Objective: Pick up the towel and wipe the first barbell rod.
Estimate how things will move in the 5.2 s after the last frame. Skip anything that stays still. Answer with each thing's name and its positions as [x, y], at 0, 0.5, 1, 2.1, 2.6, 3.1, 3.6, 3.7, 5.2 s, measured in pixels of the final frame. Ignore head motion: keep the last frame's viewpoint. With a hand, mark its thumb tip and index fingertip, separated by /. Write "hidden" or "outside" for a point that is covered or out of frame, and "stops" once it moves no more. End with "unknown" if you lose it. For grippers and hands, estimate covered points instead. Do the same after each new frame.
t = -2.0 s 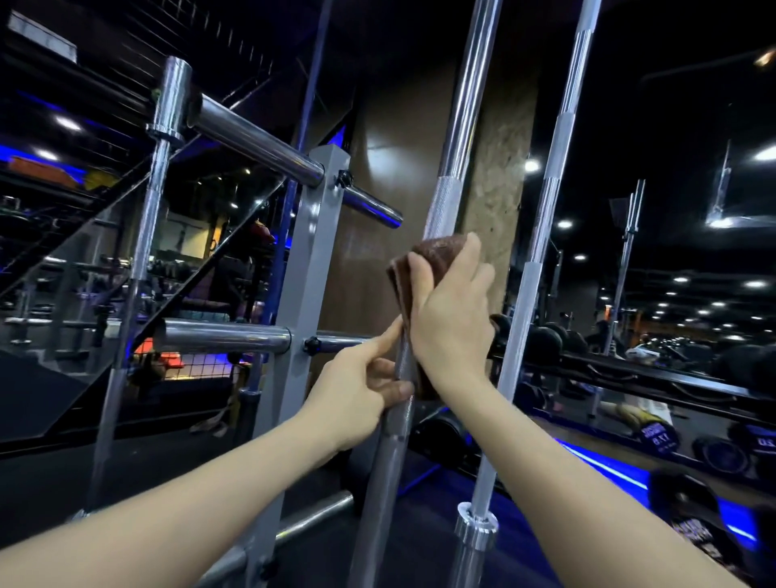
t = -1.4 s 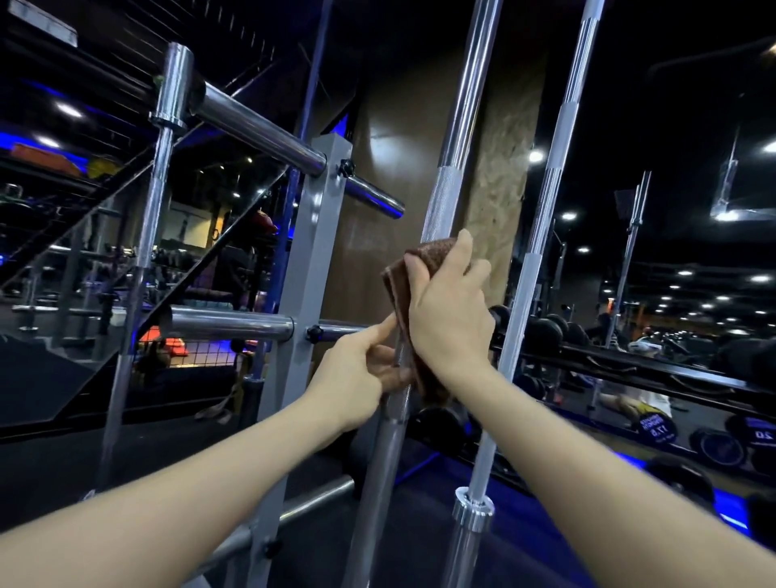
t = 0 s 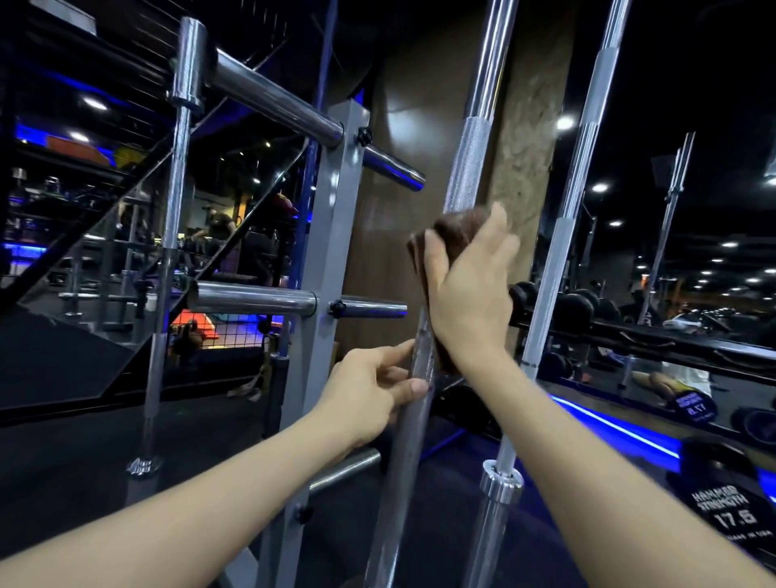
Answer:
brown towel: [444, 257] [447, 249] [453, 229] [446, 277] [444, 271] [431, 326] [433, 327] [427, 364] [410, 417]
left hand: [423, 382]/[427, 341] [425, 384]/[427, 339] [427, 382]/[428, 337] [424, 384]/[425, 339] [414, 394]/[417, 356] [398, 408]/[407, 371] [399, 411]/[410, 379] [397, 415]/[416, 392] [373, 440]/[399, 461]
right hand: [431, 233]/[497, 200] [432, 228]/[503, 197] [438, 197]/[507, 168] [427, 254]/[493, 219] [427, 245]/[493, 213] [415, 295]/[475, 263] [418, 295]/[478, 267] [409, 338]/[469, 305] [407, 359]/[452, 335]

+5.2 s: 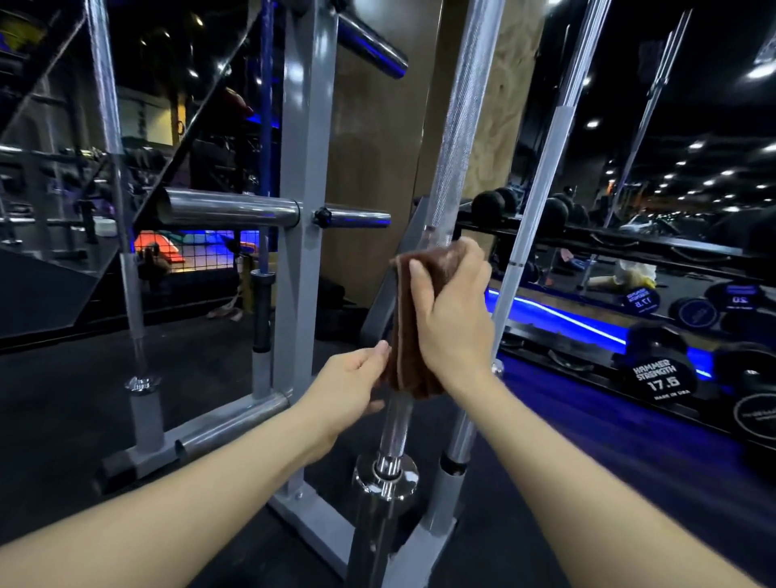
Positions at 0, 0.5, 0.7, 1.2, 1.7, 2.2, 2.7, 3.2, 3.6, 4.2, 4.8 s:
brown towel: [418, 313] [415, 323] [401, 417] [453, 392] [468, 68] [460, 137] [495, 70] [483, 88] [464, 211] [467, 202] [474, 176]
left hand: [382, 337]/[407, 354] [380, 337]/[408, 353] [384, 352]/[410, 368] [450, 307]/[452, 318] [461, 100]/[474, 54] [503, 139]/[401, 141] [520, 78]/[446, 26] [520, 86]/[449, 47] [485, 200]/[423, 168] [485, 199]/[427, 159] [495, 173]/[438, 123]
right hand: [414, 257]/[456, 232] [416, 275]/[455, 247] [394, 369]/[432, 335] [421, 351]/[470, 267] [530, 184]/[524, 161] [497, 38]/[490, 59] outside/[506, 60] [502, 43]/[520, 91] [481, 94]/[473, 151] [485, 97]/[500, 147] [478, 98]/[491, 131]

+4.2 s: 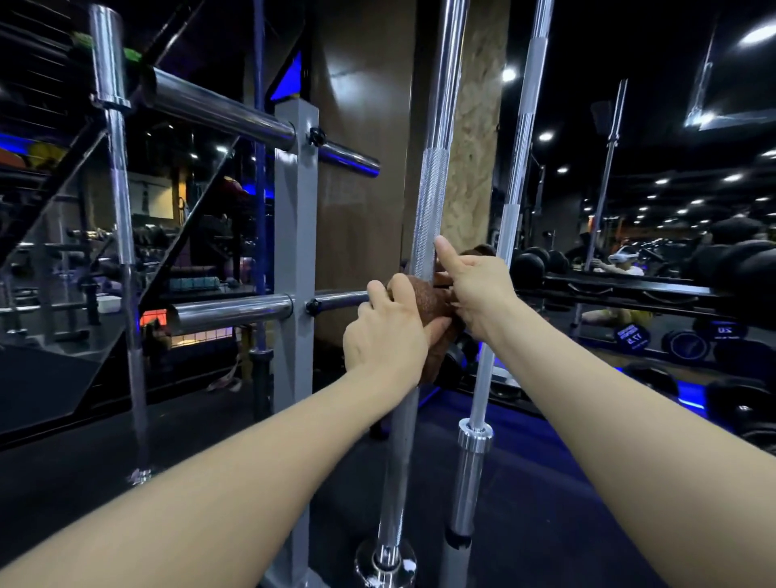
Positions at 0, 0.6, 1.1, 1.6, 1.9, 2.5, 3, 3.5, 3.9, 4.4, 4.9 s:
brown towel: [427, 315] [430, 296] [432, 305] [429, 325] [438, 320] [435, 395] [420, 428] [421, 440] [424, 433] [420, 434] [427, 437]
left hand: [441, 313]/[391, 282] [445, 294]/[396, 261] [434, 295]/[412, 266] [440, 301]/[416, 270] [446, 304]/[430, 277] [452, 378]/[425, 357] [430, 411]/[402, 397] [437, 427]/[403, 397] [441, 424]/[402, 393] [428, 425]/[395, 398] [429, 438]/[414, 414]
right hand: [431, 235]/[447, 275] [426, 237]/[438, 262] [440, 234]/[436, 264] [441, 265]/[418, 286] [458, 265]/[428, 301] [440, 298]/[421, 320] [418, 322]/[413, 342] [417, 334]/[409, 347] [416, 352]/[414, 370] [411, 364]/[415, 387] [412, 333]/[400, 354]

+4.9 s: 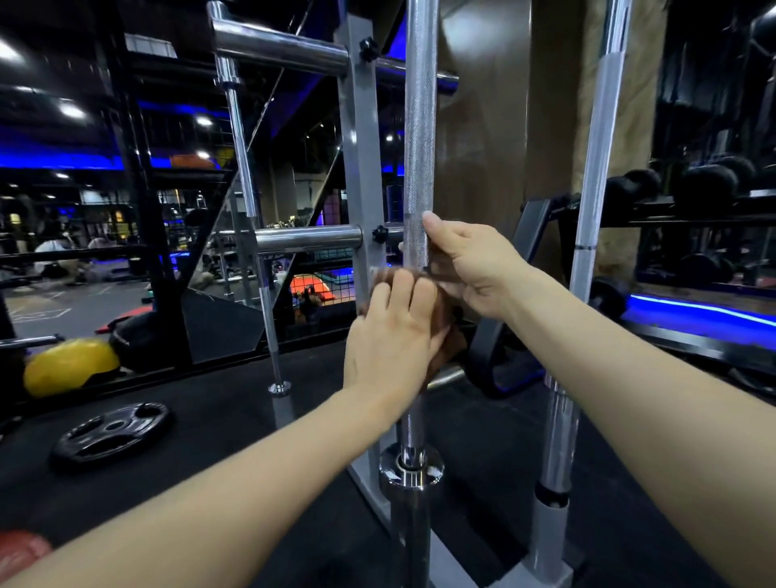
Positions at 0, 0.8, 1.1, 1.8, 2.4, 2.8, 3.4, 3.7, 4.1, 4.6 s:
brown towel: [436, 327] [420, 298] [425, 356] [429, 301] [429, 337] [423, 371] [430, 345] [424, 431] [421, 406] [423, 432]
left hand: [443, 332]/[416, 298] [430, 281]/[399, 259] [437, 347]/[407, 326] [440, 292]/[403, 265] [443, 325]/[406, 300] [436, 353]/[402, 335] [440, 331]/[404, 313] [436, 417]/[406, 402] [439, 395]/[401, 375] [439, 420]/[402, 401]
right hand: [417, 211]/[407, 237] [411, 221]/[407, 243] [413, 218]/[427, 247] [420, 242]/[419, 272] [422, 269]/[418, 293] [409, 289]/[408, 311] [417, 286]/[415, 300] [418, 303]/[416, 313] [409, 266]/[411, 296] [411, 308]/[405, 314]

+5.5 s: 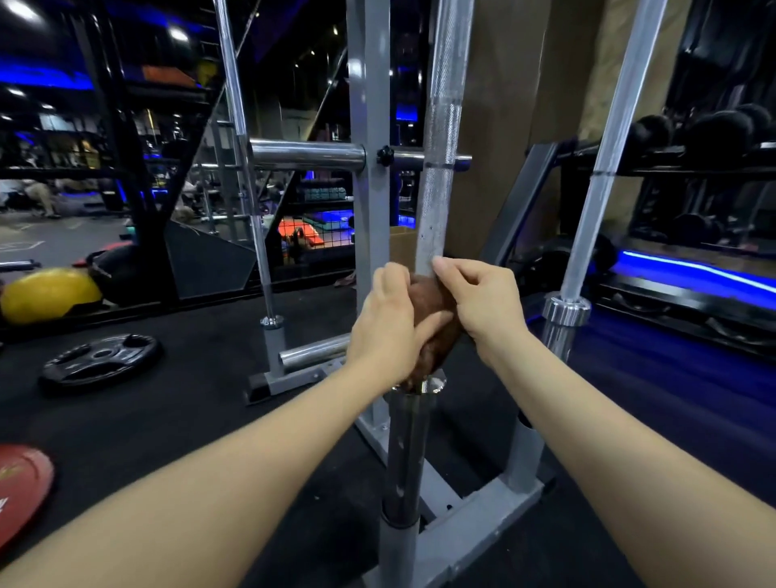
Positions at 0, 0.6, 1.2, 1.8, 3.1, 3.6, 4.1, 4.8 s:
brown towel: [428, 323] [403, 382] [421, 280] [413, 359] [433, 366] [457, 358] [450, 405] [488, 412]
left hand: [447, 310]/[410, 288] [411, 343]/[398, 346] [372, 357]/[380, 346] [400, 390]/[391, 355] [407, 385]/[402, 360] [406, 386]/[401, 376] [394, 380]/[396, 359] [458, 364]/[459, 395]
right hand: [434, 256]/[425, 263] [403, 357]/[408, 354] [422, 309]/[420, 246] [415, 388]/[400, 345] [443, 390]/[421, 350] [441, 351]/[432, 327] [442, 385]/[450, 369] [484, 384]/[482, 394]

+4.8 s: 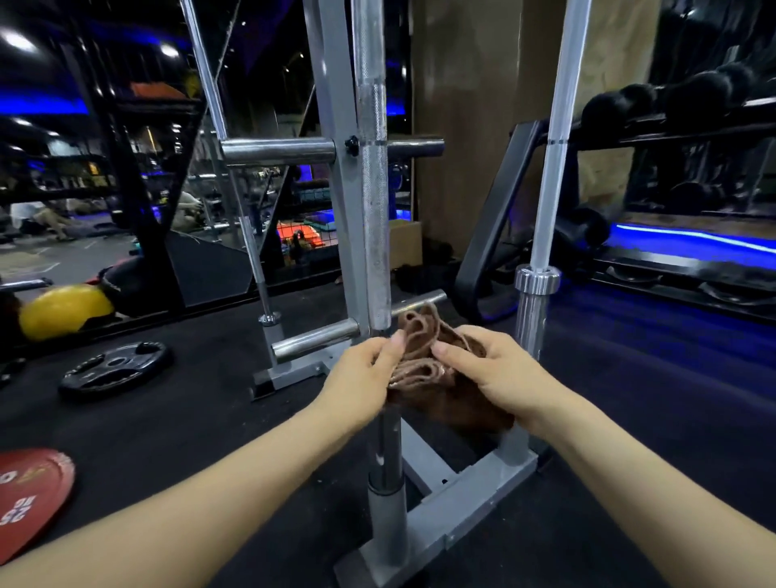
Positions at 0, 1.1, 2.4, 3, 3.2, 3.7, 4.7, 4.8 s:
brown towel: [436, 370] [347, 340] [368, 338] [377, 338] [396, 346] [407, 355] [416, 372] [439, 375]
left hand: [404, 327]/[413, 358] [364, 331]/[380, 308] [358, 327]/[382, 317] [352, 323]/[376, 317] [351, 320]/[377, 311] [355, 318]/[377, 315] [341, 308]/[379, 314] [339, 307]/[379, 314]
right hand: [429, 343]/[432, 355] [342, 308]/[351, 314] [337, 293]/[390, 261] [353, 301]/[394, 268] [380, 319]/[383, 298] [387, 325]/[396, 305] [394, 339]/[392, 322] [401, 338]/[417, 311]

